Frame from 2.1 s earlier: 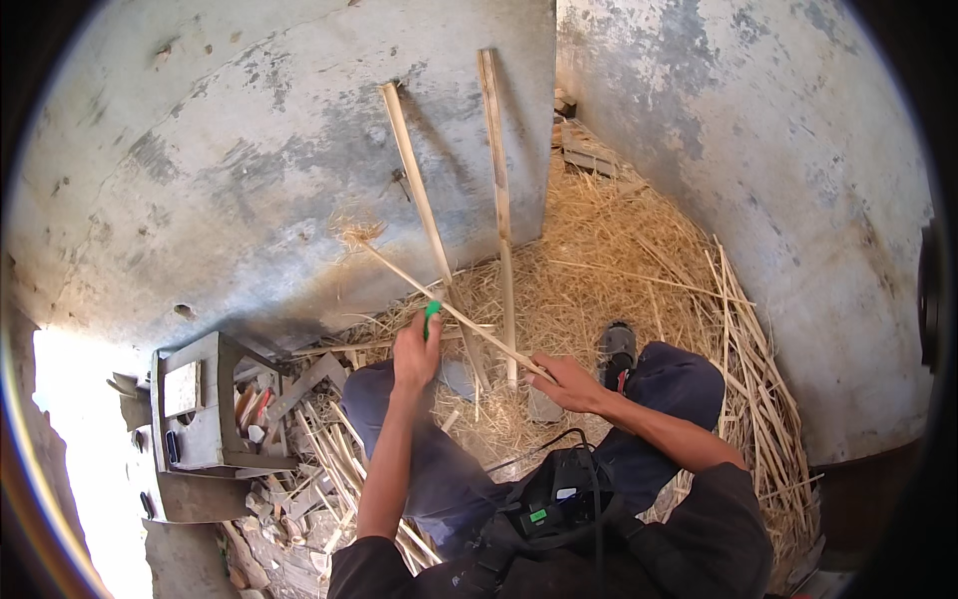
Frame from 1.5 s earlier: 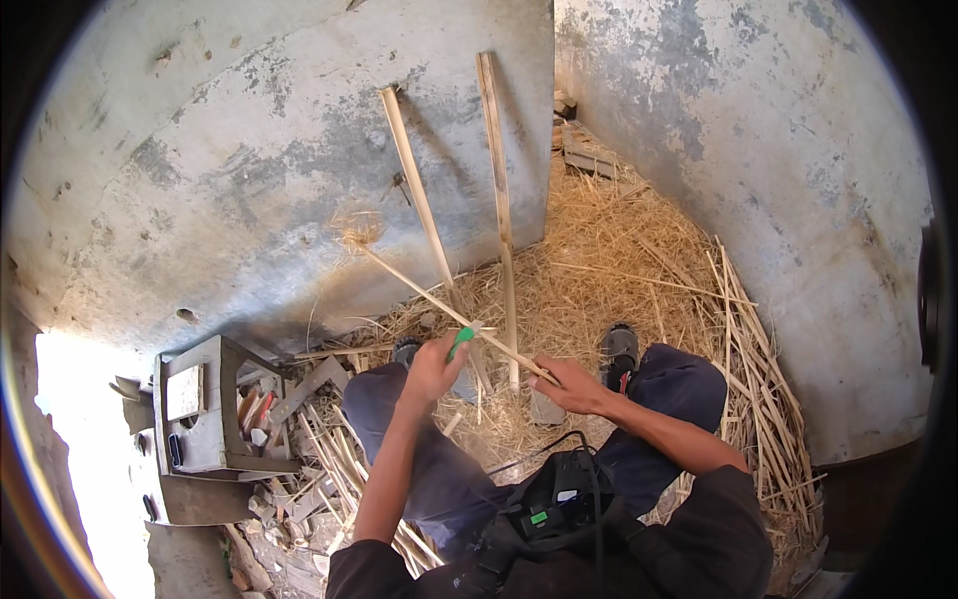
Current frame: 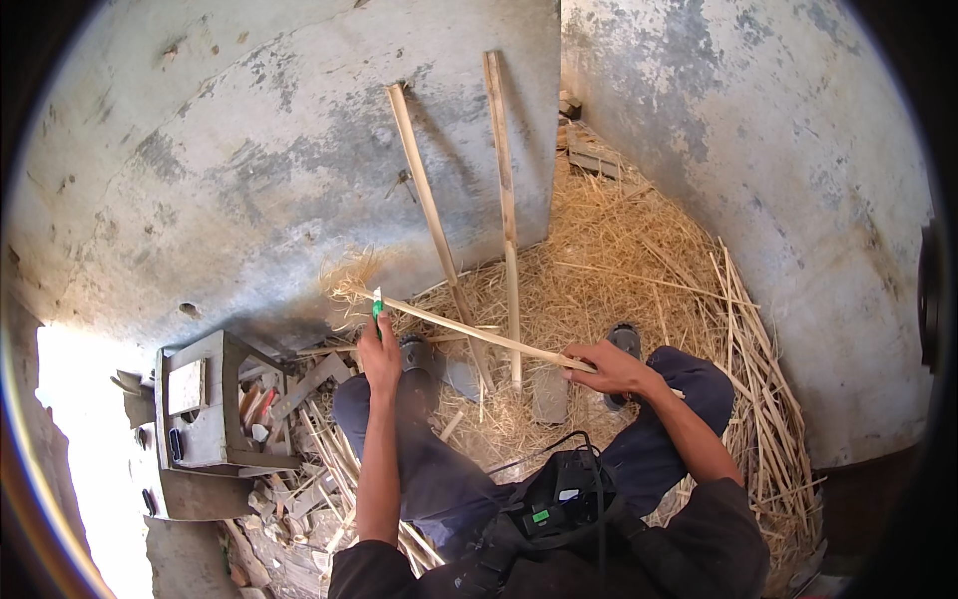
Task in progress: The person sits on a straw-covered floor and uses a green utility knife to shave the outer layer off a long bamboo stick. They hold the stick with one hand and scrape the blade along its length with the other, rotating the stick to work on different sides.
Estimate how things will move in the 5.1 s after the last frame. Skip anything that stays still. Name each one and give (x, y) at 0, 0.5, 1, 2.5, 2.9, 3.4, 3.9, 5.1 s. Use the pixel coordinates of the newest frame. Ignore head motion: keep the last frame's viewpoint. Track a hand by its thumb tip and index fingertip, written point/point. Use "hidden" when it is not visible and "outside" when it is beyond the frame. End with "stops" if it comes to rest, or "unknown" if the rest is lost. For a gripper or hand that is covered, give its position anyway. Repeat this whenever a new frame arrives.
thin bamboo stick with frayed tip: (477, 332) (476, 330) (459, 310) (470, 293) (469, 296) (473, 295) (474, 295) (478, 310)
green utility knife: (377, 310) (389, 312) (486, 345) (482, 331) (488, 336) (490, 339) (489, 337) (451, 313)
left hand: (386, 315)/(390, 325) (400, 316)/(399, 325) (489, 355)/(483, 344) (478, 337)/(480, 333) (487, 346)/(482, 334) (490, 351)/(484, 336) (491, 349)/(483, 335) (458, 321)/(447, 316)
right hand: (566, 377)/(563, 360) (567, 377)/(563, 359) (536, 369)/(534, 354) (515, 346)/(514, 334) (513, 348)/(513, 337) (514, 347)/(507, 341) (515, 344)/(507, 341) (520, 355)/(511, 355)

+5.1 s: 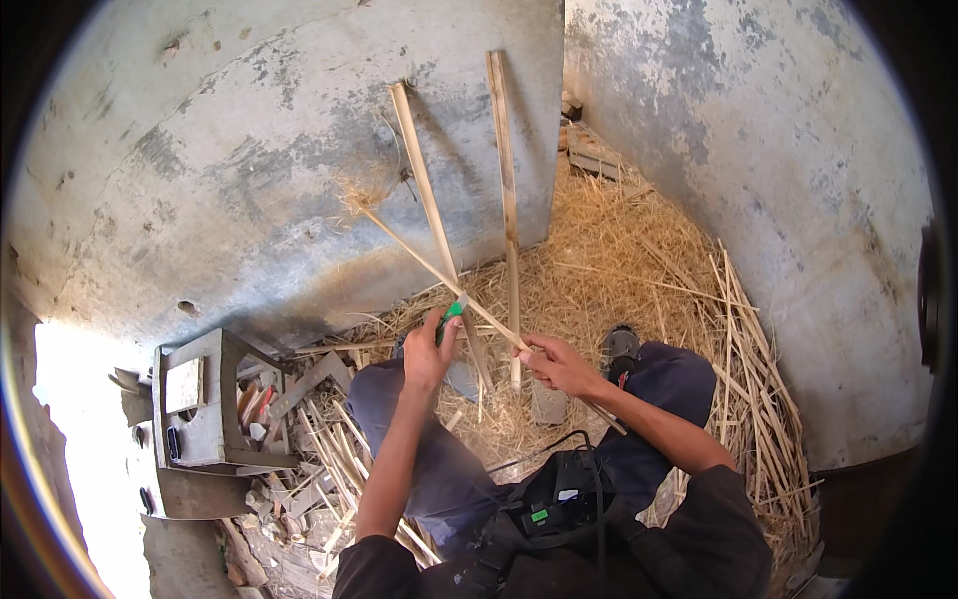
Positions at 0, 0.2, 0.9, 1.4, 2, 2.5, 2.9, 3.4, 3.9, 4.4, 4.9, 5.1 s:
thin bamboo stick with frayed tip: (479, 310) (481, 308) (481, 302) (480, 311) (471, 310) (473, 312) (471, 312) (472, 313) (470, 313) (493, 336) (490, 320) (491, 320)
green utility knife: (452, 313) (477, 335) (480, 329) (456, 316) (465, 328) (449, 315) (442, 311) (443, 315) (436, 308) (429, 308) (467, 325) (470, 324)
left hand: (459, 321)/(448, 316) (477, 343)/(468, 335) (483, 341)/(471, 334) (456, 321)/(445, 319) (468, 337)/(459, 332) (451, 321)/(443, 319) (446, 317)/(436, 316) (448, 322)/(440, 322) (439, 315)/(429, 316) (432, 314)/(426, 317) (470, 331)/(463, 331) (473, 331)/(463, 331)
right hand: (521, 356)/(512, 356) (522, 357)/(515, 354) (519, 351)/(512, 345) (525, 361)/(519, 359) (528, 367)/(525, 360) (529, 367)/(525, 362) (533, 371)/(530, 366) (539, 371)/(533, 366) (544, 373)/(535, 362) (570, 411)/(567, 410) (549, 394)/(543, 392) (552, 392)/(548, 389)

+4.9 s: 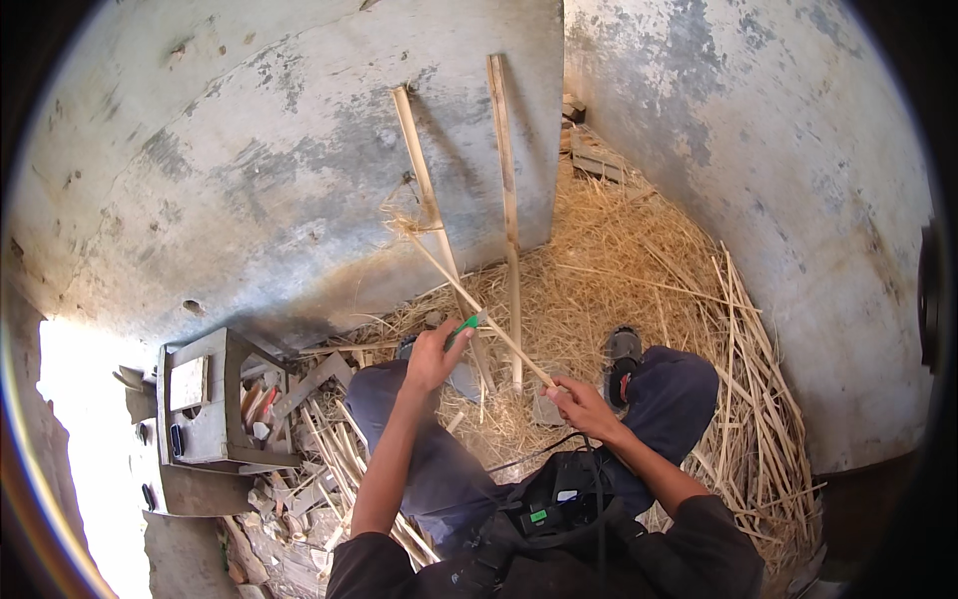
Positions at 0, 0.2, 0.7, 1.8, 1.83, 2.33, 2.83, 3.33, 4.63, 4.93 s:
thin bamboo stick with frayed tip: (489, 320) (491, 321) (493, 321) (512, 353) (512, 353) (527, 364) (530, 366) (525, 316) (494, 331) (494, 332)
green utility knife: (467, 325) (470, 324) (472, 320) (444, 308) (444, 308) (435, 305) (431, 306) (456, 317) (481, 338) (479, 334)
left hand: (470, 332)/(463, 331) (472, 332)/(463, 331) (473, 329)/(461, 328) (449, 314)/(436, 312) (448, 313)/(436, 311) (441, 308)/(427, 308) (438, 308)/(423, 307) (461, 320)/(456, 320) (481, 343)/(475, 341) (474, 338)/(468, 338)
right hand: (548, 394)/(542, 392) (551, 392)/(547, 390) (552, 391)/(552, 394) (586, 427)/(588, 430) (588, 428)/(590, 431) (609, 441)/(609, 438) (616, 448)/(615, 444) (588, 397)/(585, 392) (555, 399)/(545, 395) (555, 399)/(547, 394)

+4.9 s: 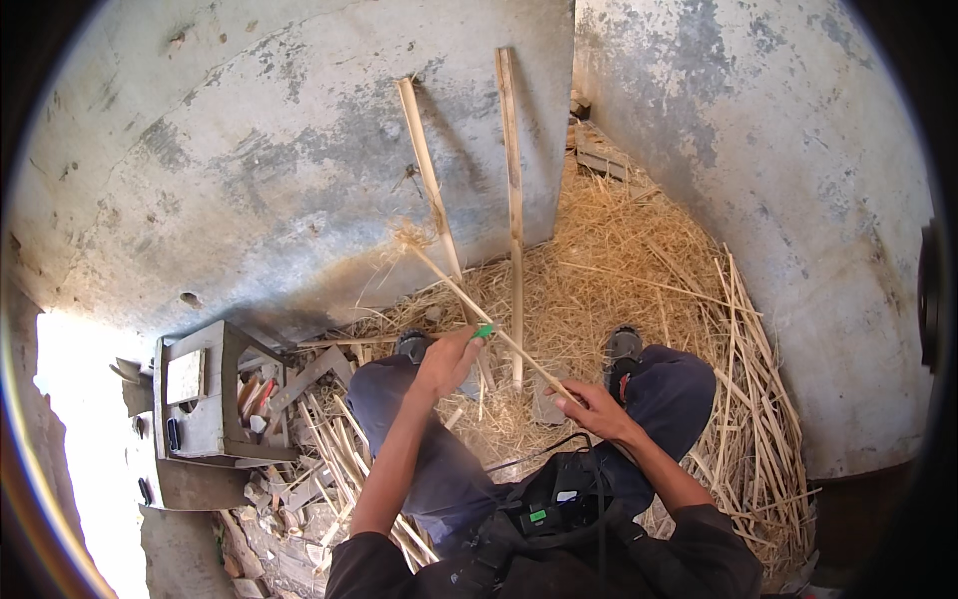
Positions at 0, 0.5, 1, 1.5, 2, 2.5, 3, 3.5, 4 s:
thin bamboo stick with frayed tip: (497, 331) (498, 329) (495, 332) (497, 311) (484, 317) stops
green utility knife: (482, 332) (462, 317) (450, 310) (476, 326) (454, 311) (474, 331) (473, 328) (454, 315) (459, 316)
left hand: (476, 337)/(471, 336) (462, 326)/(456, 329) (457, 320)/(450, 318) (475, 333)/(469, 325) (463, 323)/(458, 315) (475, 337)/(472, 330) (475, 337)/(470, 329) (462, 325)/(456, 319) (466, 327)/(461, 320)
right hand: (557, 400)/(549, 394) (555, 404)/(549, 394) (557, 408)/(558, 393) (563, 386)/(562, 369) (552, 386)/(549, 367) stops

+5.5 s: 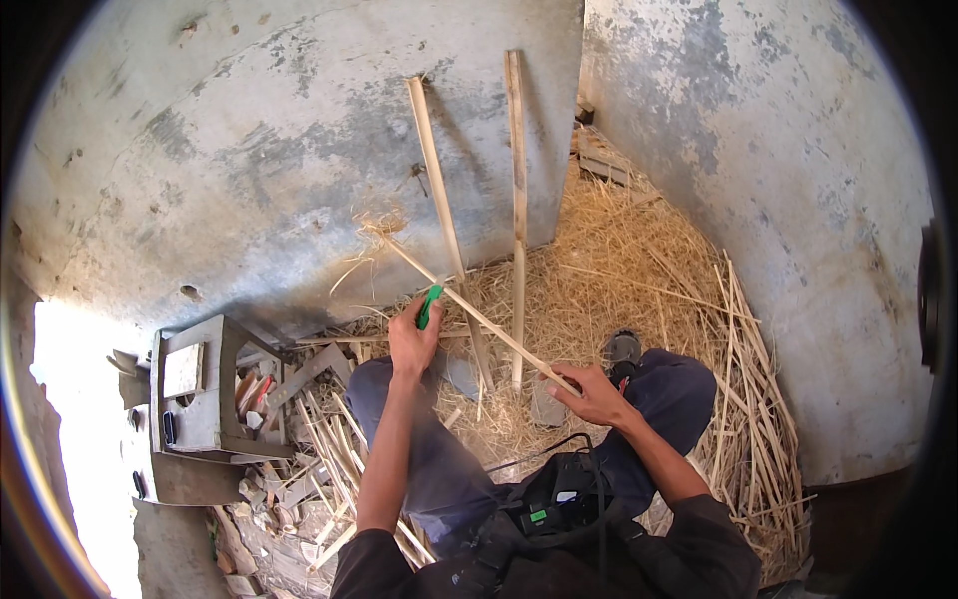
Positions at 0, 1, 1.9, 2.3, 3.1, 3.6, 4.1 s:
green utility knife: (431, 298) (453, 299) (455, 299) (461, 305) (430, 283) (452, 294) (470, 310)
left hand: (442, 308)/(436, 307) (456, 308)/(447, 308) (462, 308)/(456, 305) (465, 313)/(457, 311) (444, 294)/(439, 294) (457, 303)/(449, 301) (467, 311)/(458, 311)

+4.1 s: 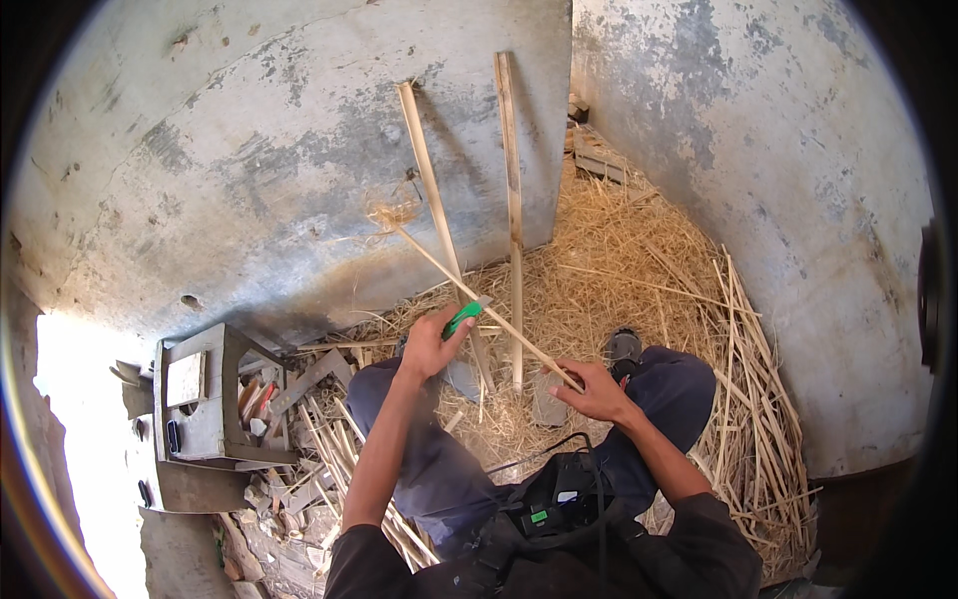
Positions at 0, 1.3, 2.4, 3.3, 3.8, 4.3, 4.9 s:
green utility knife: (467, 313) (471, 319) (450, 302) (469, 317) (455, 302) (435, 291) (470, 316)

